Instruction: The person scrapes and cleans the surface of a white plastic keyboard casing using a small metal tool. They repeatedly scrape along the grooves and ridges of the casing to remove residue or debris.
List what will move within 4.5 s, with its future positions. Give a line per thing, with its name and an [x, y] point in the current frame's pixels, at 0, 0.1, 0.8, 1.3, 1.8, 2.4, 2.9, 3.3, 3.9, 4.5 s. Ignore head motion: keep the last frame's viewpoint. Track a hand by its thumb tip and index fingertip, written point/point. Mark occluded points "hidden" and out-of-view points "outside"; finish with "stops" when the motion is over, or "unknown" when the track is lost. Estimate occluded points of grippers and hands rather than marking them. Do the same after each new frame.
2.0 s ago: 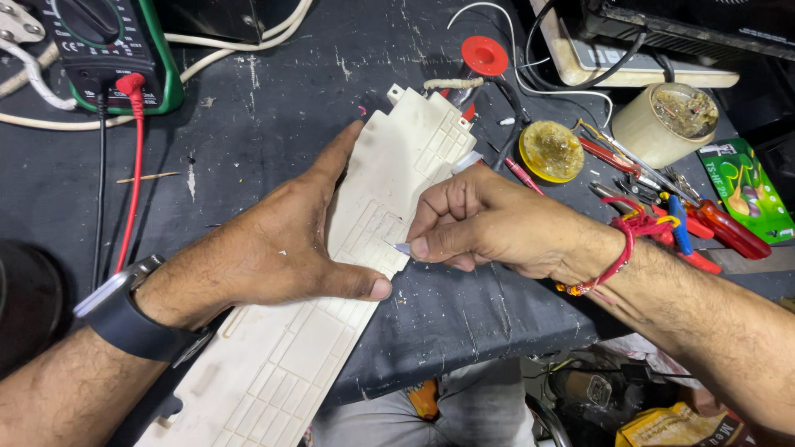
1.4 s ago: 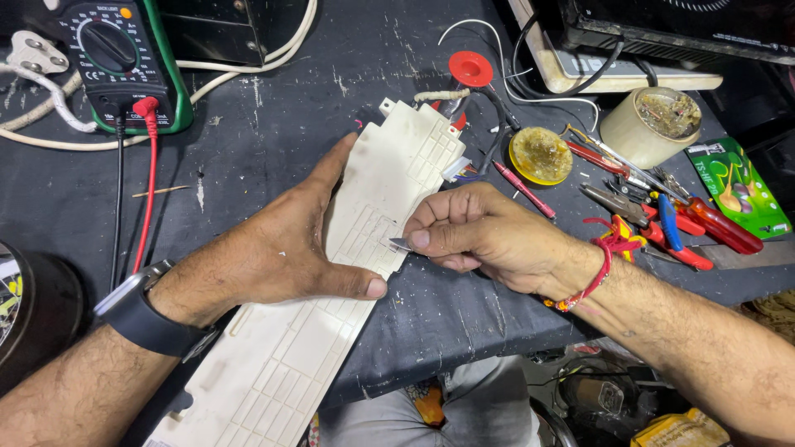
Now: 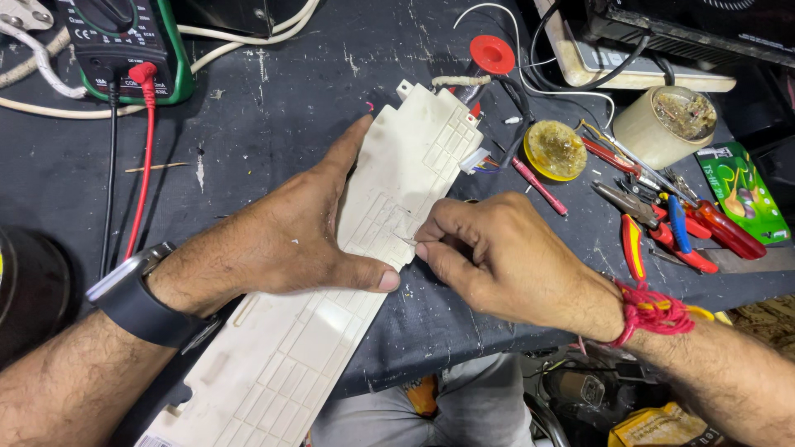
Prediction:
small metal blade: [407, 241] [404, 242] [430, 219] [404, 237] [401, 243] [407, 228] [406, 239] [402, 241] [395, 236] [397, 236]
right hand: [425, 256]/[426, 245] [416, 260]/[421, 248] [448, 240]/[448, 226] [424, 254]/[431, 250] [420, 265]/[424, 252] [419, 244]/[420, 230] [427, 245]/[426, 240] [419, 254]/[422, 250] [408, 248]/[420, 247] [414, 244]/[403, 230]

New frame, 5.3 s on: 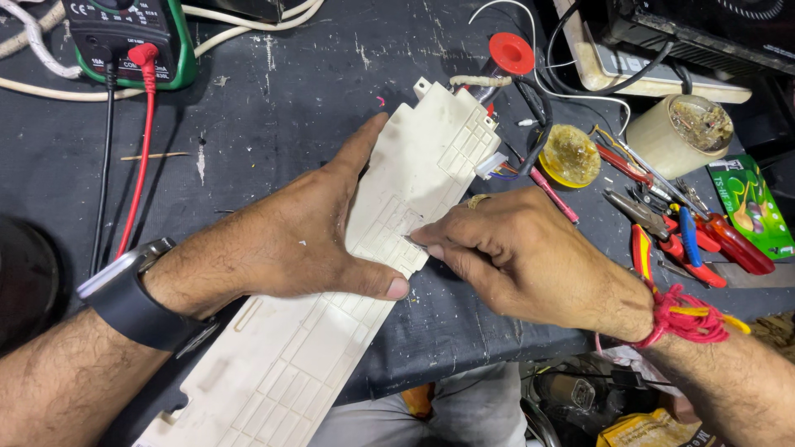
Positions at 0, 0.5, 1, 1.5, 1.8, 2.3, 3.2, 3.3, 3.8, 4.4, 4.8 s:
small metal blade: [414, 241] [416, 242] [410, 240] [430, 236] [422, 238] [405, 239] [400, 240] [396, 238] [399, 230] hidden hidden
left hand: [411, 296]/[382, 101] [411, 294]/[373, 107] [411, 288]/[378, 115] [412, 284]/[377, 110] [409, 288]/[378, 108] [407, 291]/[374, 111] [399, 293]/[367, 117] [395, 291]/[365, 120] [402, 295]/[366, 123] stops
right hand: [444, 259]/[422, 240] [433, 249]/[414, 242] [429, 236]/[418, 241] [451, 247]/[442, 230] [438, 247]/[436, 232] [416, 247]/[415, 233] [406, 246]/[408, 237] [404, 239]/[406, 231] [408, 227]/[413, 217] [419, 229]/[418, 228] [405, 231]/[409, 231]

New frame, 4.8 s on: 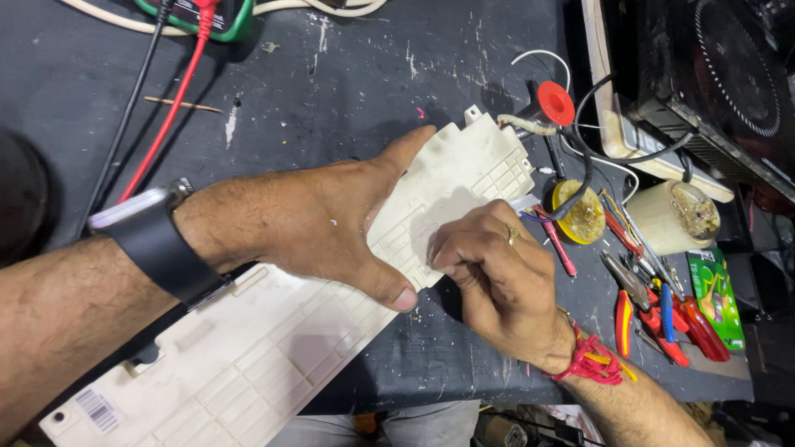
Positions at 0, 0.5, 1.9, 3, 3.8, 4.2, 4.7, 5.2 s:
white plastic casing: [328, 288] [333, 285] [336, 287] [341, 292] [322, 291] [339, 293] [306, 293] [314, 293]
left hand: [408, 308]/[411, 124] [410, 304]/[414, 128] [424, 309]/[463, 135] [394, 304]/[412, 136] [406, 308]/[415, 130] [413, 321]/[427, 133] [386, 306]/[393, 126] [395, 306]/[410, 131]
right hand: [430, 242]/[440, 244] [447, 249]/[442, 243] [450, 249]/[442, 246] [440, 252]/[441, 249] [448, 256]/[431, 250] [447, 266]/[426, 253] [440, 271]/[433, 266] [441, 266]/[435, 258]

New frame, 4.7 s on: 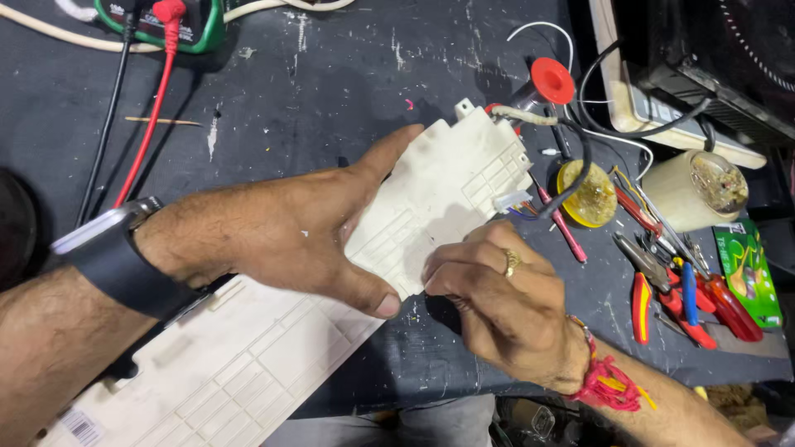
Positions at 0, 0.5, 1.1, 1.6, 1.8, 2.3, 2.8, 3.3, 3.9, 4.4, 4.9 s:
white plastic casing: [316, 298] [324, 297] [327, 293] [326, 292] [337, 294] [349, 294] [325, 291] [333, 304] [326, 297] [310, 311] [334, 293]
left hand: [396, 309]/[399, 123] [405, 309]/[417, 128] [406, 302]/[408, 127] [427, 309]/[435, 117] [395, 307]/[407, 137] [412, 312]/[428, 141] [388, 293]/[393, 134] [433, 327]/[452, 125] [422, 297]/[443, 108] [412, 306]/[422, 136] [396, 308]/[410, 126]
right hand: [451, 271]/[443, 268] [452, 267]/[443, 260] [456, 259]/[439, 255] [451, 263]/[438, 259] [436, 257]/[424, 252] [455, 256]/[444, 257] [472, 276]/[451, 268] [465, 278]/[441, 267] [448, 279]/[430, 264] [434, 292]/[404, 268] [433, 259]/[442, 255]

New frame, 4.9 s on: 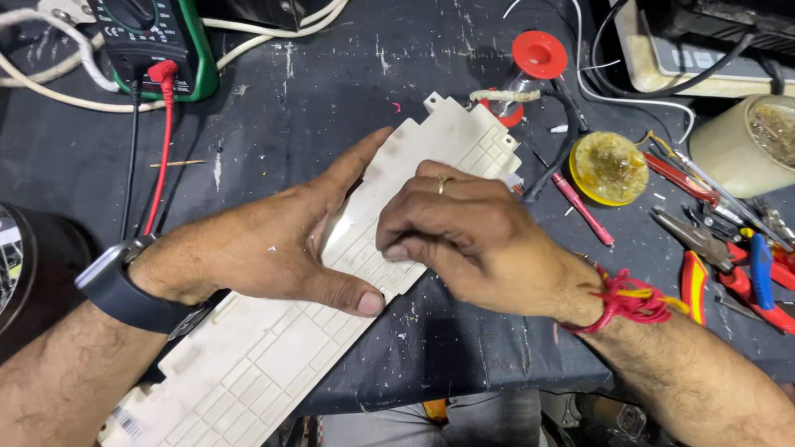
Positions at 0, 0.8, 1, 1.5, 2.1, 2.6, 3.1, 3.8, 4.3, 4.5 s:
left hand: [373, 310]/[376, 131] [371, 318]/[372, 139] [369, 320]/[369, 140] [373, 318]/[376, 133] [382, 309]/[382, 119] [402, 319]/[400, 112] [394, 313]/[385, 108] [388, 299]/[391, 134] [399, 308]/[390, 122] [381, 302]/[378, 135]
right hand: [410, 257]/[417, 252] [402, 249]/[393, 232] [412, 246]/[396, 245] [396, 255]/[393, 248] [417, 266]/[401, 263] [411, 254]/[385, 255] [413, 260]/[373, 253] [412, 256]/[375, 247] [437, 270]/[406, 267] [440, 266]/[405, 263]

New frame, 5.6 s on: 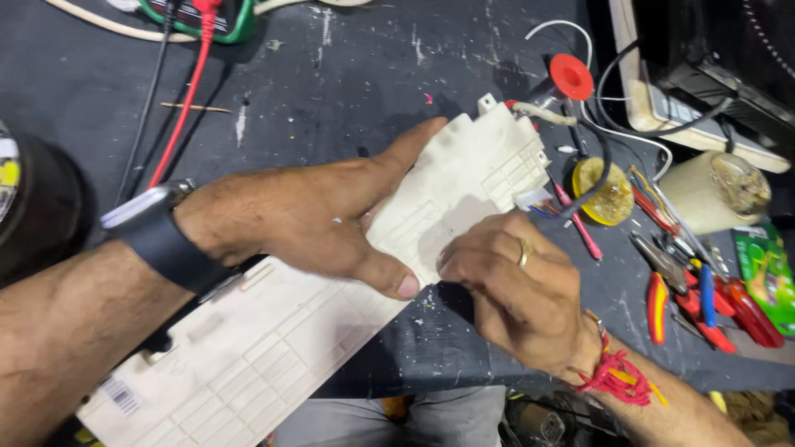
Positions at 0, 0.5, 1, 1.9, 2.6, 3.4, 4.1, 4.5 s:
small metal blade: hidden hidden hidden [456, 226] [425, 231] [457, 208] [469, 224] [450, 228]
left hand: [400, 289]/[413, 122] [427, 300]/[454, 107] [442, 297]/[487, 91] [413, 296]/[425, 112] [411, 299]/[416, 123] [417, 308]/[419, 131] [405, 305]/[417, 129] [404, 301]/[409, 133]
right hand: [453, 248]/[431, 246] [459, 265]/[438, 251] [450, 278]/[432, 260] [475, 230]/[479, 218] [432, 244]/[440, 231] [464, 216]/[471, 211] [485, 226]/[485, 207] [456, 234]/[458, 221]

